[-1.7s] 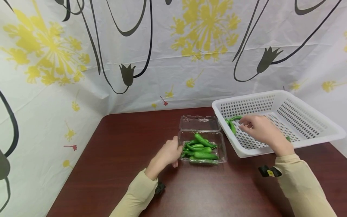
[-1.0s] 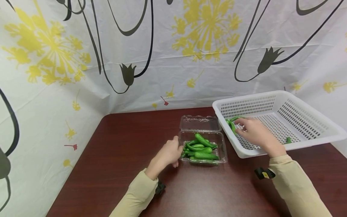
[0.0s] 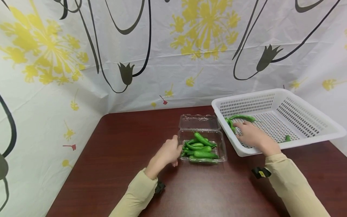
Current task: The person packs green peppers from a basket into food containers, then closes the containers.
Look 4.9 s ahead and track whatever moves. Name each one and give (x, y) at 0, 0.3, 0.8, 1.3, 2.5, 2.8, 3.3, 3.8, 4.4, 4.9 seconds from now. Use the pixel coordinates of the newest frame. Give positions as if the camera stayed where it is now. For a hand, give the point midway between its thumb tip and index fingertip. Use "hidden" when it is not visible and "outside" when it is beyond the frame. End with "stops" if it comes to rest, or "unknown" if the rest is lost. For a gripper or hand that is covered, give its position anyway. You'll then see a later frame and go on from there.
long green pepper: (232, 126) (232, 126) (232, 125) (235, 126) (236, 129) (236, 129) (238, 126) (238, 124) (239, 118) (241, 115)
right hand: (237, 130) (237, 131) (237, 133) (237, 137) (245, 135) (247, 133) (246, 126) (247, 125) (250, 119) (253, 116)

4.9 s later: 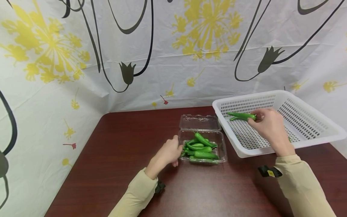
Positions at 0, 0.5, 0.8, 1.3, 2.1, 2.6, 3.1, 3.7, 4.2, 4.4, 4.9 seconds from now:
long green pepper: (242, 116) (242, 113) (240, 112) (238, 111) (232, 113) (227, 116) (223, 119) (218, 122) (215, 125) (214, 125) (211, 127)
right hand: (254, 117) (254, 115) (252, 115) (251, 113) (244, 116) (239, 118) (235, 121) (230, 123) (227, 125) (226, 125) (222, 128)

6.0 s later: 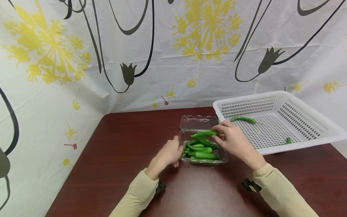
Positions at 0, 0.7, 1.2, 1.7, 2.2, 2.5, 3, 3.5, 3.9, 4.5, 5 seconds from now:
long green pepper: (205, 134) (202, 137) (199, 140) (198, 141) (198, 143) stops
right hand: (216, 134) (212, 137) (209, 139) (208, 140) (208, 142) (207, 143) (207, 144) (208, 144) (208, 143) (212, 137) (218, 131)

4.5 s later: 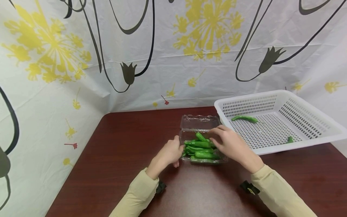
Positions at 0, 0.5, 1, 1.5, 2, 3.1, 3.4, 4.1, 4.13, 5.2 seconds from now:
right hand: (213, 136) (220, 131) (226, 126) (231, 122) (238, 119) (260, 112) (263, 111) (274, 110) (274, 110) (278, 116)

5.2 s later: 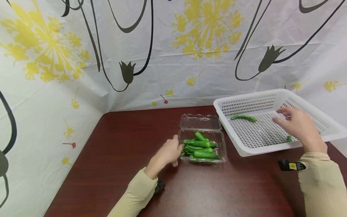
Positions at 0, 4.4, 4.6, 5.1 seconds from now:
thick green pepper: (290, 139) hidden (277, 135) (276, 132)

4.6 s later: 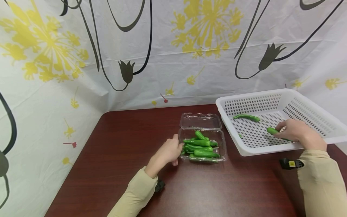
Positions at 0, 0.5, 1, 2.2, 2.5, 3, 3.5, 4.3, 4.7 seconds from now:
thick green pepper: (277, 134) (276, 130) (274, 127) (268, 121) (267, 120) (264, 119) (258, 120) (249, 121) (245, 122)
right hand: (278, 133) (277, 131) (277, 128) (270, 123) (269, 122) (266, 121) (260, 122) (251, 123) (246, 124)

